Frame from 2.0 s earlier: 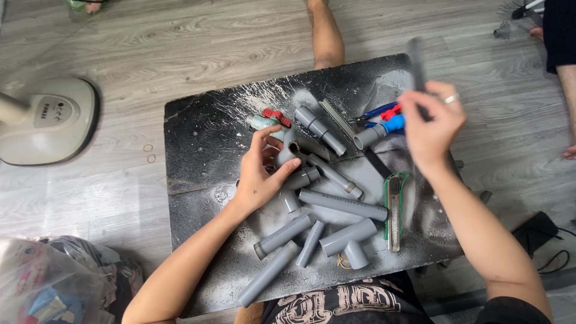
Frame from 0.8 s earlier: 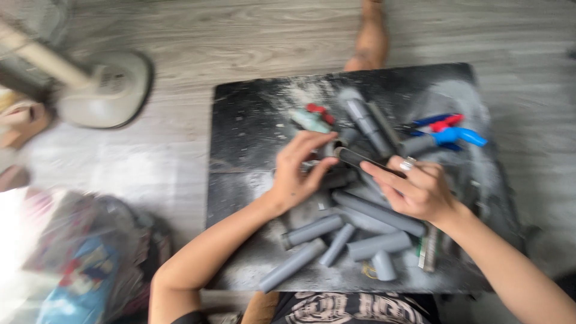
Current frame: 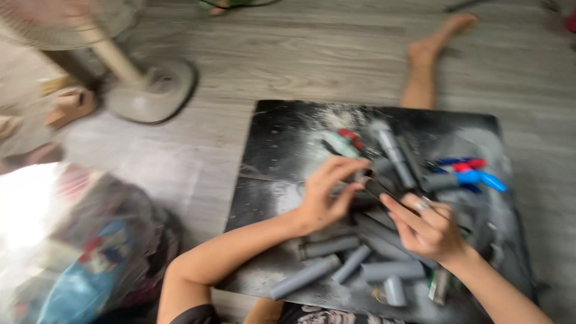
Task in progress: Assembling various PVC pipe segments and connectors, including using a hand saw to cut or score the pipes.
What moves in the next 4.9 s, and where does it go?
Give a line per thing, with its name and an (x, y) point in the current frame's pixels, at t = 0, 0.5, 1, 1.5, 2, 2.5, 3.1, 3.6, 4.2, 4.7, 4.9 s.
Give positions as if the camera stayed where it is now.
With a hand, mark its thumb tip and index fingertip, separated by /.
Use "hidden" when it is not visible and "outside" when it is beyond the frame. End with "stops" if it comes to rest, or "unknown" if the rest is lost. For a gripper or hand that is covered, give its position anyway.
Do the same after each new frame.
gray PVC elbow connector: (360, 176) (366, 188) (361, 184) (361, 188) (359, 186) (355, 184) (361, 196) (355, 186) (354, 184) (359, 194) (359, 197)
flat black sanding file: (396, 202) (395, 195) (392, 191) (389, 195) (389, 197) (389, 198) (388, 201) (387, 204) (386, 201) (385, 200) (382, 199)
left hand: (362, 184)/(366, 164) (376, 194)/(377, 178) (376, 190)/(374, 171) (375, 200)/(376, 178) (375, 197)/(373, 176) (368, 192)/(367, 173) (379, 208)/(378, 191) (372, 197)/(376, 176) (371, 193)/(371, 176) (377, 203)/(375, 188) (378, 206)/(378, 191)
right hand: (396, 208)/(382, 197) (394, 208)/(385, 187) (386, 208)/(382, 182) (384, 213)/(380, 187) (387, 214)/(380, 189) (384, 217)/(377, 191) stops

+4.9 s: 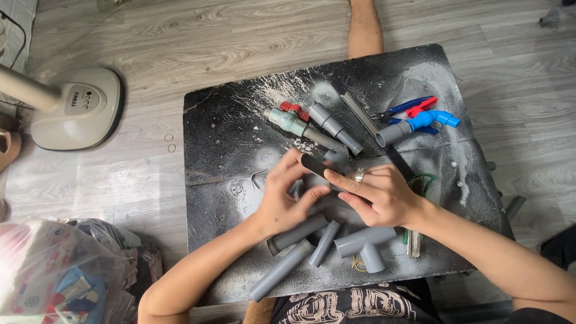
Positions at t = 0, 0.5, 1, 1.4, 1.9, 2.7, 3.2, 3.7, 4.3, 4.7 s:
gray PVC elbow connector: (311, 182) (307, 172) (314, 172) (307, 157) (294, 135) (295, 142) (293, 143) (298, 148) (295, 147) (311, 174)
flat black sanding file: (335, 177) (341, 178) (336, 165) (339, 152) (340, 164) (346, 161) (342, 163) (342, 160) (343, 166) (329, 191)
left hand: (332, 186)/(328, 171) (325, 175)/(320, 159) (333, 177)/(325, 160) (319, 163)/(313, 139) (304, 149)/(297, 124) (307, 155)/(295, 123) (305, 152)/(294, 123) (310, 159)/(299, 130) (316, 165)/(303, 126) (329, 198)/(328, 163)
right hand: (345, 192)/(325, 174) (345, 190)/(327, 169) (345, 181)/(324, 160) (355, 170)/(336, 148) (353, 177)/(331, 158) (358, 171)/(336, 158) (356, 174)/(335, 164) (356, 167)/(340, 159) (355, 175)/(339, 165) (342, 195)/(330, 198)

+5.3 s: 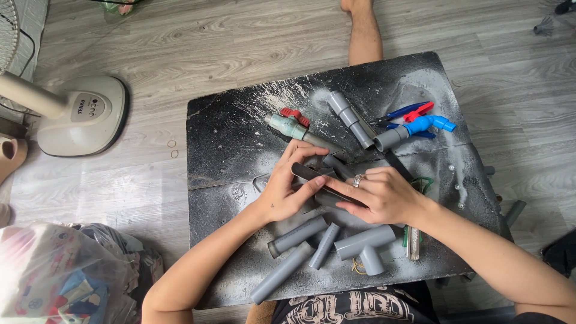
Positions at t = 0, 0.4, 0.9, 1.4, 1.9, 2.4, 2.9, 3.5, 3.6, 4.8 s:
gray PVC elbow connector: (312, 167) (316, 171) (318, 181) (296, 183) (300, 173) (307, 177) (293, 182) (301, 161) (301, 158) (296, 155)
flat black sanding file: (330, 184) (313, 181) (308, 188) (314, 181) (315, 184) (312, 186) (317, 183) (349, 156) (329, 164) (357, 146)
left hand: (323, 177)/(326, 153) (309, 172)/(329, 157) (337, 193)/(339, 177) (314, 168)/(306, 167) (332, 186)/(310, 173) (336, 212)/(315, 181) (328, 198)/(300, 170) (309, 173)/(311, 142) (316, 173)/(306, 132) (313, 171)/(302, 144)
right hand: (341, 203)/(326, 181) (340, 200)/(321, 187) (340, 206)/(327, 200) (346, 202)/(326, 188) (344, 202)/(326, 191) (343, 204)/(321, 189) (346, 203)/(323, 187) (365, 183)/(365, 150) (354, 181)/(345, 152) (388, 138)/(380, 132)

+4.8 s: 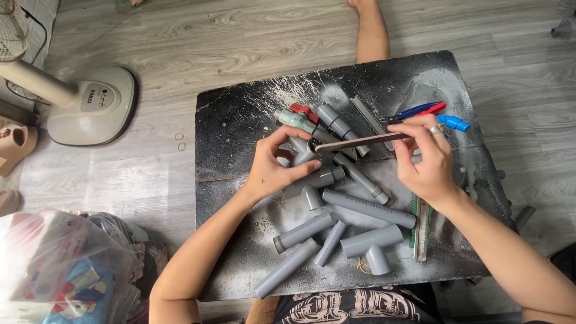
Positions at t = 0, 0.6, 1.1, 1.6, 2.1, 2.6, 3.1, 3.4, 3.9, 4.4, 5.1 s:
gray PVC elbow connector: (302, 148) (301, 145) (285, 117) (277, 109) (290, 119) (297, 122) (296, 121) (298, 122) (297, 122) (297, 120) (286, 119)
flat black sanding file: (364, 141) (359, 138) (339, 152) (342, 145) (337, 166) (334, 170) (331, 173) (331, 172) (329, 171) (328, 169) (328, 165)
left hand: (319, 165)/(309, 138) (311, 147)/(304, 113) (296, 132)/(279, 100) (293, 130)/(281, 105) (305, 136)/(293, 111) (310, 140)/(296, 117) (307, 140)/(296, 121) (307, 141)/(296, 119) (307, 140)/(289, 114) (308, 140)/(289, 111) (304, 137)/(269, 103)
right hand: (397, 134)/(389, 127) (395, 130)/(385, 130) (374, 161)/(368, 160) (374, 158)/(366, 167) (346, 198)/(342, 169) (347, 214)/(333, 180) (345, 217)/(332, 195) (344, 217)/(332, 194) (340, 214)/(329, 193) (340, 209)/(330, 194) (348, 204)/(337, 185)

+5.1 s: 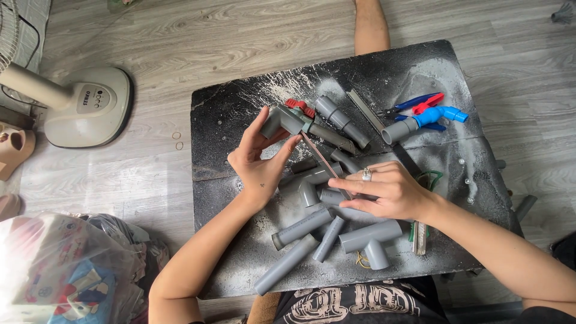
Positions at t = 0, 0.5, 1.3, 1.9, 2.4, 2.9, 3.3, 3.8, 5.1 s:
gray PVC elbow connector: (281, 120) (290, 124) (288, 121) (287, 121) (288, 121) (291, 123) (292, 124) (294, 126) (315, 137)
flat black sanding file: (325, 165) (329, 171) (325, 164) (326, 164) (324, 163) (326, 165) (328, 164) (330, 165) (359, 149)
left hand: (300, 137)/(263, 104) (310, 139)/(283, 109) (306, 140)/(275, 104) (303, 142)/(273, 105) (289, 128)/(281, 109) (292, 130)/(277, 109) (291, 131)/(281, 113) (291, 136)/(288, 126) (313, 165)/(312, 148)
right hand: (346, 203)/(334, 184) (341, 217)/(331, 198) (340, 207)/(330, 193) (344, 205)/(333, 191) (345, 204)/(334, 192) (346, 200)/(337, 191) (343, 195)/(337, 188) (342, 190)/(341, 190) (369, 151)/(371, 150)

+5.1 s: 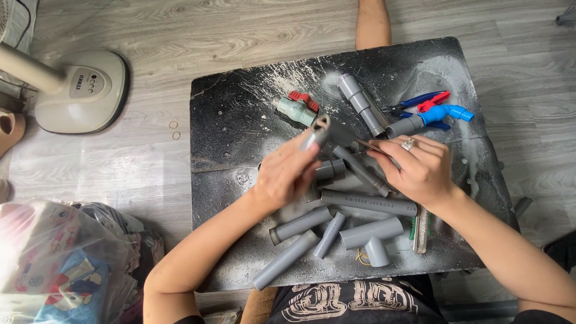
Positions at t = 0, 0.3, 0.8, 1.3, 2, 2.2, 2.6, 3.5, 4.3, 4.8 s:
gray PVC elbow connector: (324, 131) (324, 115) (315, 127) (318, 138) (301, 136) (287, 113) (298, 127) (304, 128) (303, 125) (316, 135)
flat black sanding file: (365, 144) (369, 137) (359, 141) (363, 151) (355, 148) (371, 129) (360, 141) (363, 146) (368, 139) (370, 146)
left hand: (320, 159)/(321, 141) (312, 139)/(306, 130) (321, 143)/(309, 114) (319, 150)/(315, 117) (305, 142)/(307, 124) (290, 126)/(276, 96) (303, 130)/(304, 109) (309, 129)/(323, 121) (302, 126)/(306, 110) (311, 138)/(319, 124)
right hand: (375, 147)/(377, 146) (375, 145)/(368, 153) (376, 148)/(365, 144) (380, 153)/(367, 160) (377, 149)/(372, 144) (391, 140)/(391, 134) (385, 148)/(375, 138) (387, 153)/(377, 146) (390, 150)/(379, 138) (390, 152)/(375, 142)

